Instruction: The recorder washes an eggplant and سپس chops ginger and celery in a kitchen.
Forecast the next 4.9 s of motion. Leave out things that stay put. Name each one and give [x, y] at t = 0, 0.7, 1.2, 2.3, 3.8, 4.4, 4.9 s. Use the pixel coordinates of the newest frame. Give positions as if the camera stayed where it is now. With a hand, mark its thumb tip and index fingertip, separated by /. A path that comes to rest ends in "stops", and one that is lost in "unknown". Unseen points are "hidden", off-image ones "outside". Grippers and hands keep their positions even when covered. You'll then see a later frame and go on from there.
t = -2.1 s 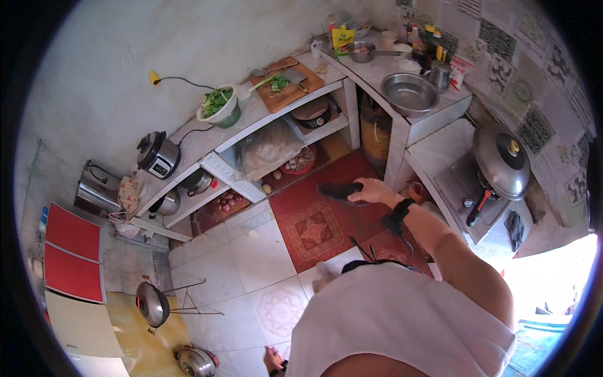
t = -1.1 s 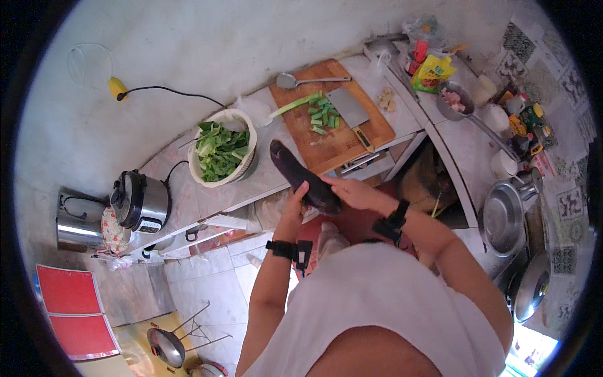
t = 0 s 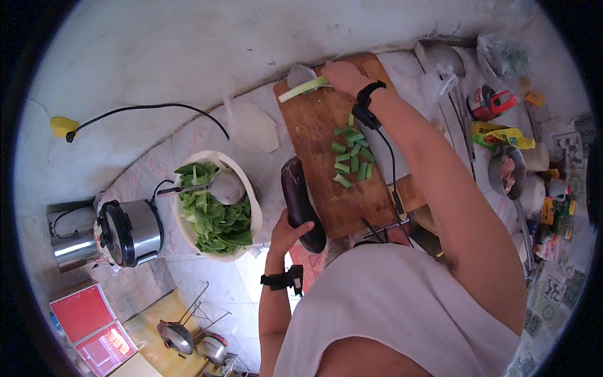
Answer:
purple eggplant: [301, 205] [326, 127] [314, 121] [313, 128] stops
long green onion stalk: [304, 88] [327, 87] stops
steel cleaver: [388, 160] [387, 149] [403, 183] [385, 172] [374, 197] stops
left hand: [311, 224]/[297, 210] [325, 154]/[305, 134] [300, 138]/[288, 130] [348, 193]/[344, 181] [351, 203]/[359, 194] stops
right hand: [331, 81]/[331, 78] [388, 197]/[397, 167] [423, 198]/[422, 189] [415, 190]/[417, 186] [414, 222]/[409, 209] [410, 223]/[407, 213] [407, 220]/[403, 206]

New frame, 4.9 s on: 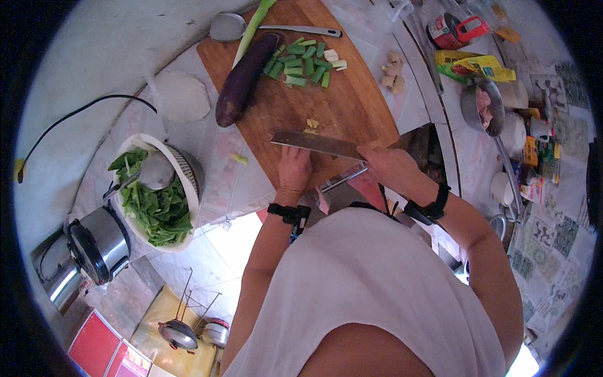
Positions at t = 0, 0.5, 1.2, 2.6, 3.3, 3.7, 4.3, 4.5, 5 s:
steel cleaver: [321, 144] [326, 147] [322, 147] [322, 148] [301, 141] [313, 145] [309, 146] [295, 142] [309, 145]
right hand: [371, 166]/[364, 151] [377, 173]/[373, 160] [369, 170]/[365, 154] [372, 176]/[367, 159] [347, 160]/[343, 147] [363, 168]/[354, 152] [359, 163]/[357, 155] [344, 159]/[341, 151] [359, 163]/[353, 150]

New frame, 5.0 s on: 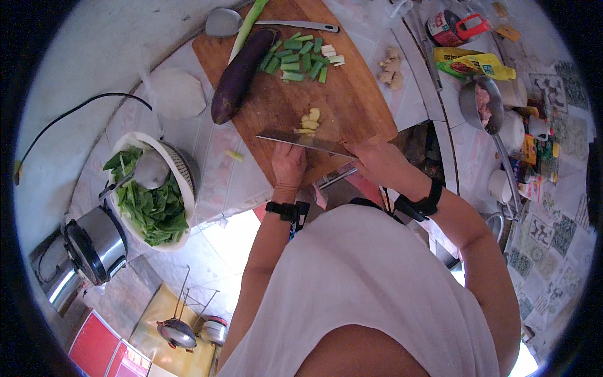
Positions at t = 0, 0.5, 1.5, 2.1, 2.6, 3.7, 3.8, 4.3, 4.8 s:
steel cleaver: [306, 142] [310, 144] [329, 125] [318, 132] [321, 143] [315, 138] [309, 135] [324, 125] [320, 148]
right hand: [357, 160]/[351, 147] [364, 165]/[358, 152] [365, 152]/[370, 150] [364, 159]/[364, 152] [370, 169]/[365, 152] [362, 160]/[354, 144] [357, 157]/[349, 144] [361, 153]/[365, 149] [368, 170]/[368, 162]

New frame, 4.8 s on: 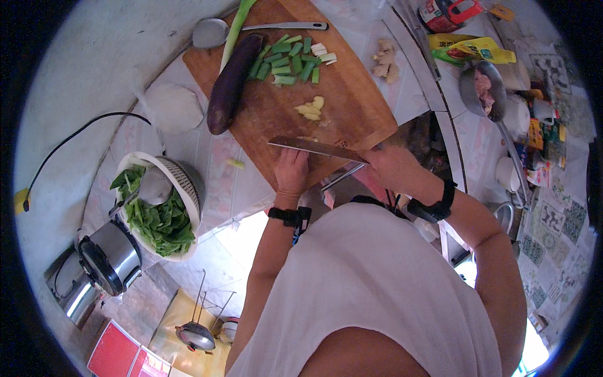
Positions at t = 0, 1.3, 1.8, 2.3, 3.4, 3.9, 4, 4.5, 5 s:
steel cleaver: [318, 149] [303, 144] [320, 138] [316, 151] [317, 130] [362, 110] [358, 119] [377, 111] [357, 93]
piece of ginger: hidden hidden [311, 143] hidden hidden hidden hidden [297, 135] [253, 132]
pile of ginger slices: [311, 109] [311, 109] [311, 109] [311, 109] [311, 109] [312, 113] [313, 113] [314, 122] [314, 122]
left hand: [304, 155]/[308, 145] [303, 154]/[306, 145] [306, 157]/[309, 148] [304, 160]/[309, 149] [273, 129]/[285, 125] [300, 123]/[294, 106] [300, 129]/[293, 107] [294, 136]/[286, 117] [253, 129]/[242, 126]
right hand: [368, 168]/[368, 159] [350, 160]/[350, 152] [364, 158]/[361, 148] [368, 161]/[362, 151] [359, 147]/[353, 134] [385, 138]/[386, 134] [383, 144]/[387, 140] [403, 142]/[402, 125] [374, 130]/[375, 106]

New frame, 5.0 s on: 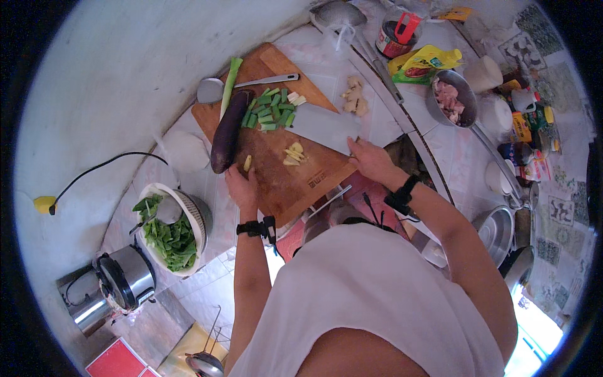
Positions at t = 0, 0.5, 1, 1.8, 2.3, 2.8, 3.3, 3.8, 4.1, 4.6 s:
round metal wok lid: hidden hidden hidden [519, 342] [519, 342] [519, 342] [510, 267] [516, 269] [525, 270] [526, 316]
left hand: [250, 169]/[241, 167] [254, 209]/[249, 196] [249, 245]/[248, 230] [303, 243]/[301, 225] [336, 241]/[336, 224] [364, 236]/[365, 223] [363, 260]/[360, 247] [367, 285]/[362, 275] [369, 281]/[365, 270] [344, 283]/[341, 272]
right hand: [354, 161]/[352, 140] [397, 161]/[398, 157] [473, 338]/[488, 321] [446, 333]/[457, 320] [459, 358]/[473, 345] outside/[498, 374] [517, 281]/[526, 272] [532, 276]/[532, 273] [539, 289]/[540, 283] [517, 328]/[531, 321]

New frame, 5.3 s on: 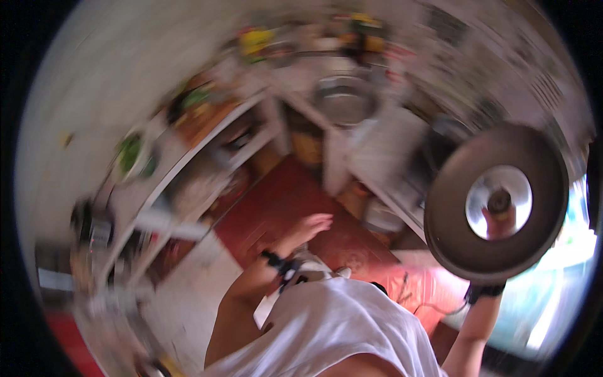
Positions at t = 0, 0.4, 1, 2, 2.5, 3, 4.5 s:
round metal wok lid: [497, 202] [307, 184] [172, 251] [145, 192] [181, 133] [213, 57] [207, 68]
left hand: [325, 224]/[329, 217] [252, 246]/[266, 231] [182, 303]/[180, 291] [136, 241]/[134, 235] [151, 160]/[153, 156] [159, 151]/[165, 153] [182, 156]/[186, 158]
right hand: [500, 208]/[494, 198] [325, 180]/[316, 175] [176, 246]/[172, 244] [166, 157]/[169, 169] [208, 122]/[211, 123] [232, 56]/[234, 55] [234, 72]/[239, 74]

